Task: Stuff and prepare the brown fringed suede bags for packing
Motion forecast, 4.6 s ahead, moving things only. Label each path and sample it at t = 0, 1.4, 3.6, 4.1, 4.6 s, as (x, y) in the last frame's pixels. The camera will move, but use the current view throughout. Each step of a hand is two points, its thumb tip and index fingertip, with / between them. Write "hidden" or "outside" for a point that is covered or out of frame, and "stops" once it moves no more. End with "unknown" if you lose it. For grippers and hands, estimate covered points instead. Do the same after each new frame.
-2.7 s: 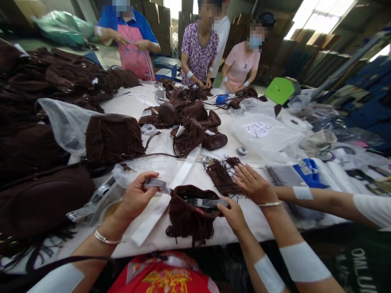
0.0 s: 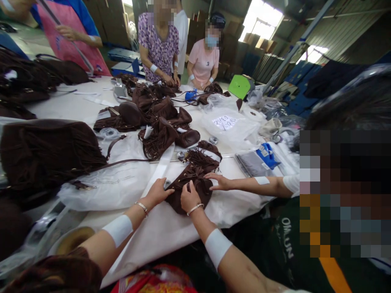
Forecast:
left hand: (172, 189)/(167, 180) (172, 190)/(177, 185) (170, 190)/(175, 188) stops

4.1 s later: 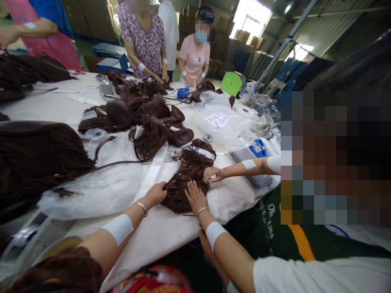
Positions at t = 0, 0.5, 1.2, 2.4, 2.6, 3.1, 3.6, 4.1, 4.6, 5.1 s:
left hand: (165, 191)/(169, 188) (166, 192)/(168, 188) (171, 191)/(175, 179) (157, 216)/(172, 208) (157, 216)/(171, 208) (156, 218)/(172, 208) (159, 221)/(171, 210) (162, 222)/(171, 211) stops

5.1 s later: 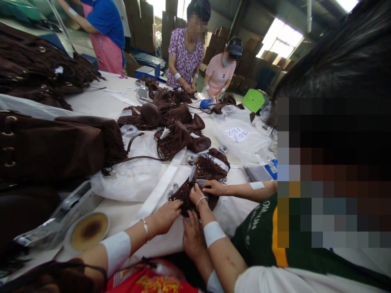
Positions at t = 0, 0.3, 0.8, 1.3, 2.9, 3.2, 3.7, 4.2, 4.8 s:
left hand: (174, 220)/(182, 212) (174, 219)/(182, 212) (174, 220)/(182, 212) (172, 221)/(181, 214) (177, 196)/(178, 191) (183, 198)/(185, 198) (182, 195)/(178, 189) (184, 192)/(180, 193) (183, 189)/(179, 193)

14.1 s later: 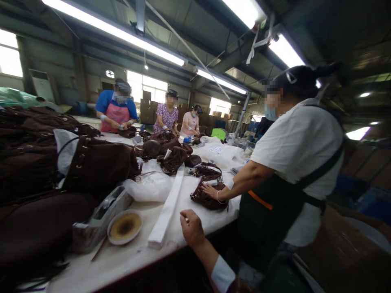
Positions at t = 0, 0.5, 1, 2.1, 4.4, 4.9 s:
right hand: (183, 217)/(179, 215) (174, 201)/(180, 193) (174, 198)/(177, 191) (174, 217)/(174, 208) (175, 217)/(173, 210) (175, 218)/(172, 212)

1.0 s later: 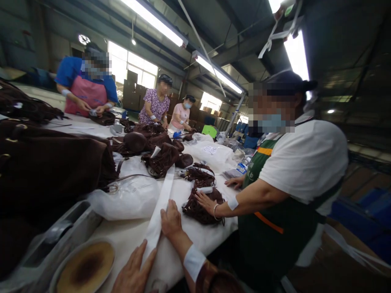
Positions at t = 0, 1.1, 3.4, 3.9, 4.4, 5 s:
left hand: outside/(154, 256) (143, 286)/(152, 257) (145, 287)/(153, 260) unknown
right hand: (162, 213)/(167, 202) (163, 241)/(163, 229) (164, 242)/(162, 233) (165, 243)/(160, 235) (164, 243)/(161, 235) (156, 231)/(170, 214)

